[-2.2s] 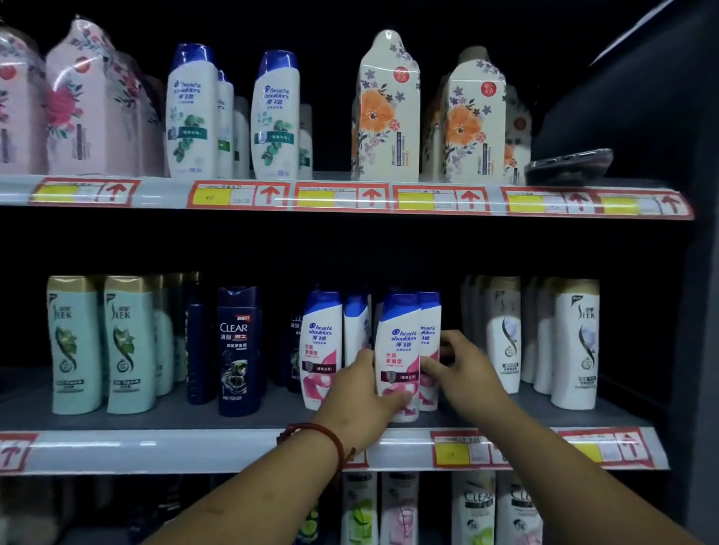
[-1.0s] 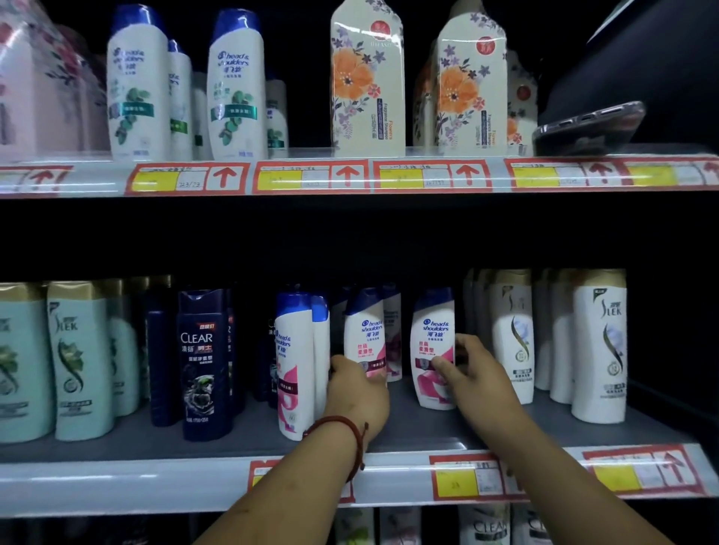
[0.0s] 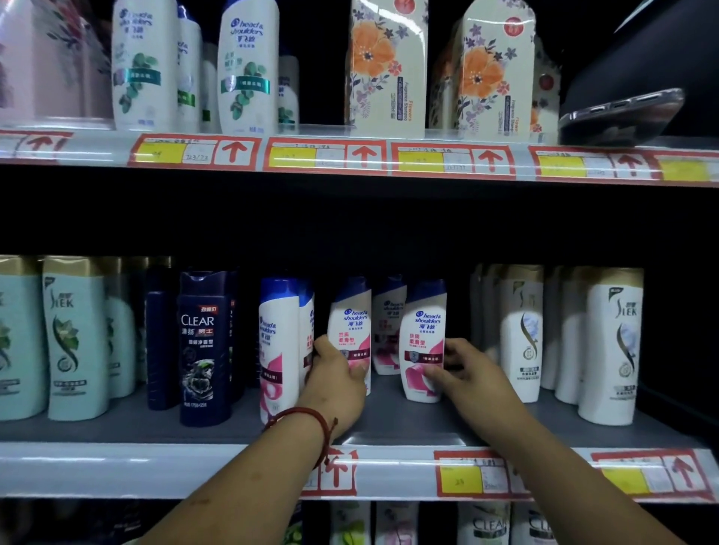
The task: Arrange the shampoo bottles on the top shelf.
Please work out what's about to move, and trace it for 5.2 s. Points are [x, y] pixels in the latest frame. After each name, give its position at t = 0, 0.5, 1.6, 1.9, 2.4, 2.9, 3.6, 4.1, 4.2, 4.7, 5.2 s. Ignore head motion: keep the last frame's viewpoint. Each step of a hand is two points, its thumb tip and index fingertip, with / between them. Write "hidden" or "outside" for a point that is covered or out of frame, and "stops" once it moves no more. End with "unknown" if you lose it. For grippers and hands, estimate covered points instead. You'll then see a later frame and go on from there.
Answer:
pink and white Head & Shoulders bottle: [351, 335] [349, 331] [349, 331] [350, 329] [348, 329] [347, 329] [347, 329] [334, 314] stops
pink and white Head & Shoulders bottle: [424, 340] [407, 335] [394, 331] [393, 331] [390, 330] [388, 330] [389, 329] [388, 329] [385, 322] stops
left hand: [360, 360]/[339, 349] [348, 358]/[325, 352] [363, 373]/[350, 358] [367, 373]/[352, 356] [370, 377]/[347, 357] [372, 381]/[347, 356] [369, 375]/[348, 366] [369, 354]/[365, 348] [375, 360]/[379, 356] [276, 385]/[254, 358] [296, 384]/[262, 354]
right hand: [424, 365]/[426, 346] [407, 361]/[413, 357] [386, 370]/[399, 360] [393, 368]/[406, 362] [389, 379]/[392, 369] [384, 387]/[384, 362] [395, 376]/[395, 355] [395, 366]/[397, 352] [392, 362]/[394, 349] [307, 366]/[309, 333] [293, 312]/[304, 305]

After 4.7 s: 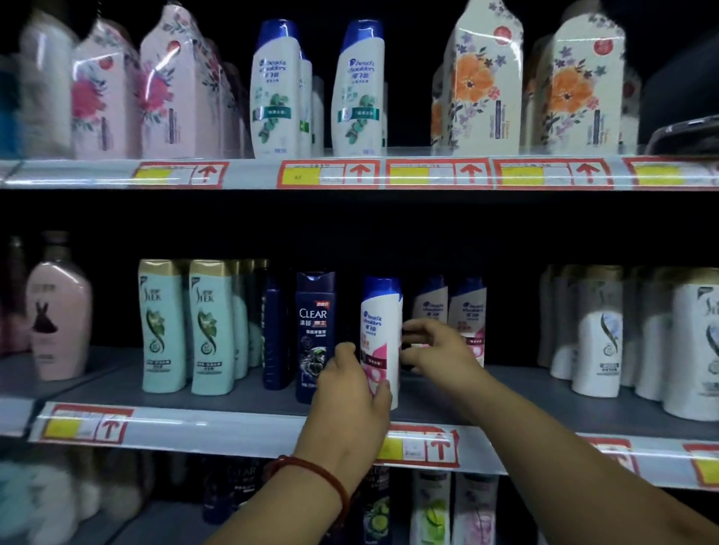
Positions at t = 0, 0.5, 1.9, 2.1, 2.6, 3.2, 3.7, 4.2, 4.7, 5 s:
pink and white Head & Shoulders bottle: [381, 340] [377, 342] [429, 339] [433, 336] [430, 333] stops
pink and white Head & Shoulders bottle: [399, 332] [401, 327] [478, 341] [486, 338] [480, 335] [475, 332] [469, 332] stops
navy Clear bottle with lime graphic: [275, 330] [275, 330] [275, 330] [275, 330] [275, 330] [275, 330] [275, 330] [275, 330] [273, 316] [274, 319]
left hand: [384, 371]/[363, 348] [397, 371]/[365, 345] [457, 375]/[430, 351] [455, 368]/[437, 348] [434, 369]/[423, 348] [435, 360]/[425, 363] [432, 351]/[426, 354] [275, 362]/[259, 340] [320, 360]/[278, 301] [319, 363]/[279, 311]
right hand: [399, 357]/[399, 328] [389, 309]/[393, 303] [471, 364]/[470, 338] [480, 359]/[487, 332] [482, 353]/[484, 335] [480, 355]/[479, 342] [487, 347]/[497, 337] [328, 356]/[359, 324] [285, 339]/[324, 310] [284, 343]/[322, 315]

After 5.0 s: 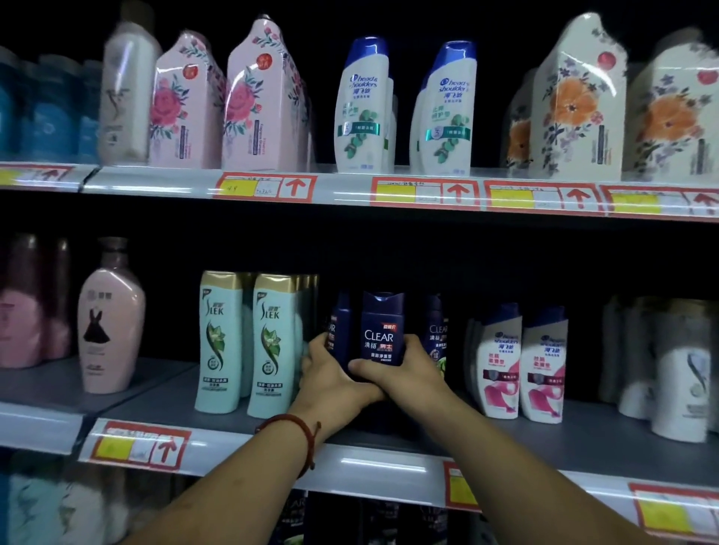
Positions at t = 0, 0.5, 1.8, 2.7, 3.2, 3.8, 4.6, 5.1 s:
navy Clear bottle with silver graphic: [382, 351] [474, 371] [638, 387] stops
navy Clear bottle with lime graphic: [340, 339] [421, 368] [577, 373] stops
navy Clear bottle with lime graphic: hidden [447, 350] [602, 374] stops
navy Clear bottle with silver graphic: hidden hidden [417, 357] [406, 344] [410, 352] stops
navy Clear bottle with lime graphic: [436, 337] [436, 337] [436, 337] [436, 345] [444, 350] stops
navy Clear bottle with silver graphic: hidden [336, 342] [336, 342] [336, 342] [334, 335] [351, 333] [358, 339] [360, 337]
left hand: [392, 390]/[338, 331] [440, 403]/[433, 363] [448, 413]/[413, 375] [411, 397]/[406, 364] [368, 383]/[339, 364] [376, 367]/[334, 354] [366, 370]/[339, 356] [368, 380]/[368, 374]
right hand: [351, 366]/[384, 337] [445, 391]/[445, 359] [529, 393]/[556, 364] [424, 380]/[435, 361] stops

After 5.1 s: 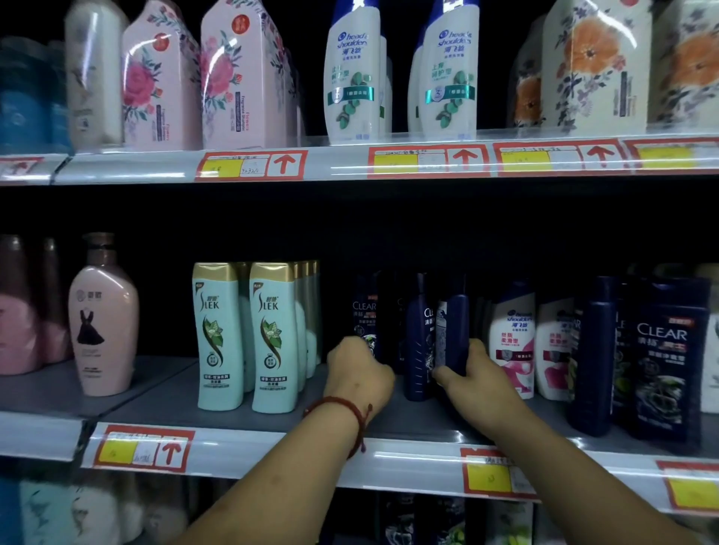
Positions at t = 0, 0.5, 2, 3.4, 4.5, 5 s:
navy Clear bottle with silver graphic: [665, 360] [665, 360] [665, 360] [665, 360] [559, 353] [401, 343]
navy Clear bottle with lime graphic: [594, 355] [594, 355] [594, 355] [594, 355] [441, 352] [344, 338]
navy Clear bottle with silver graphic: [418, 335] [417, 330] [371, 327] stops
navy Clear bottle with lime graphic: [453, 330] [451, 330] [410, 328] [414, 320] stops
left hand: [375, 367]/[375, 361] [435, 370]/[414, 350] [383, 366]/[354, 350] [492, 377]/[470, 359] [459, 392]/[426, 361] [361, 373]/[344, 349]
right hand: [437, 365]/[447, 347] [449, 365]/[442, 347] [393, 367]/[431, 365] [512, 372]/[524, 341] [548, 391]/[563, 383] [392, 376]/[420, 357]

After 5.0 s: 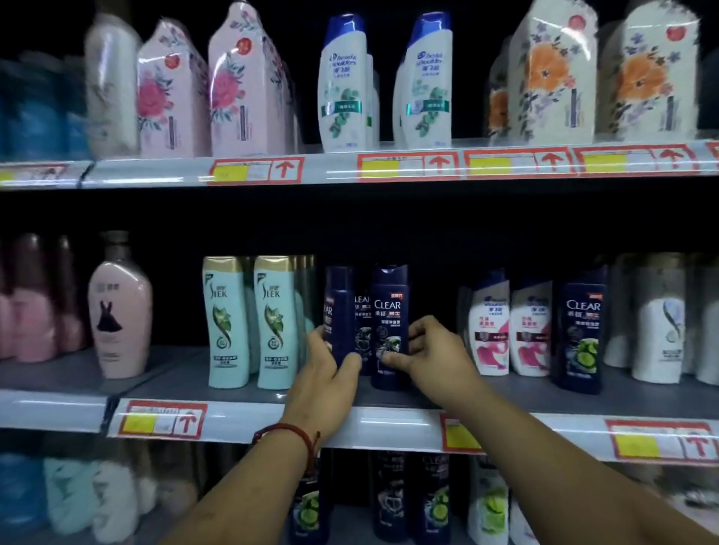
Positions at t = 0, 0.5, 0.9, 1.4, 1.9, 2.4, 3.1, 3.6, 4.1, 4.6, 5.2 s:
navy Clear bottle with silver graphic: [390, 326] [379, 317] [353, 316] [363, 321] stops
navy Clear bottle with lime graphic: [339, 320] [356, 331] [380, 323] [403, 324] [402, 319] [398, 318] [397, 318] [400, 312] [400, 312] [400, 312] hidden
navy Clear bottle with lime graphic: [582, 329] [582, 329] [582, 329] [582, 329] [582, 329] [582, 329] [582, 329] [582, 329] [582, 329] [472, 328] [401, 326]
left hand: [355, 351]/[339, 331] [384, 367]/[354, 344] [401, 375]/[369, 367] [372, 350]/[354, 330] [380, 357]/[351, 336] [377, 358]/[349, 334] [373, 351]/[354, 344] [457, 365]/[436, 329] [570, 348]/[564, 352] [464, 353]/[448, 330] [365, 356]/[340, 340]
right hand: [382, 355]/[407, 338] [373, 349]/[378, 339] [376, 340]/[378, 347] [399, 350]/[410, 333] [403, 360]/[420, 351] [397, 357]/[415, 346] [398, 358]/[414, 348] [527, 354]/[532, 337] [602, 348]/[606, 341] [468, 356]/[485, 355] [397, 350]/[408, 346]

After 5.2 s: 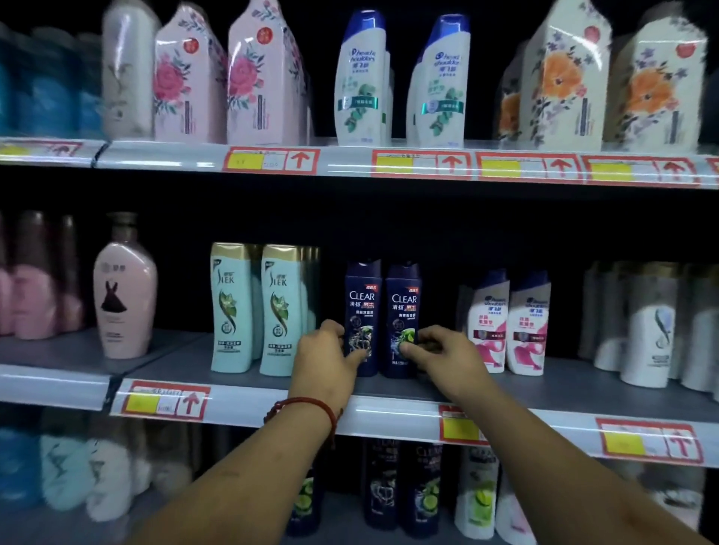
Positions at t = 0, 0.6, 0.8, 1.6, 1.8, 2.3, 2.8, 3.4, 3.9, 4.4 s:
navy Clear bottle with lime graphic: [402, 320] [399, 319] [400, 319] [401, 338] stops
large navy Clear bottle with lime graphic: [303, 490] [303, 490] [303, 490] [303, 490] [303, 490] [303, 490] [304, 464] [392, 498] [494, 508] [524, 507]
left hand: [366, 347]/[342, 331] [370, 355]/[349, 335] [367, 355]/[346, 336] outside/[293, 478] outside/[270, 515] [283, 524]/[273, 497] [284, 509]/[287, 477] outside/[378, 513] outside/[467, 520] outside/[498, 513]
right hand: [398, 343]/[408, 340] [398, 343]/[408, 342] [397, 344]/[409, 337] outside/[371, 471] outside/[343, 496] [306, 521]/[332, 471] [308, 517]/[313, 475] outside/[396, 502] outside/[499, 514] outside/[530, 514]

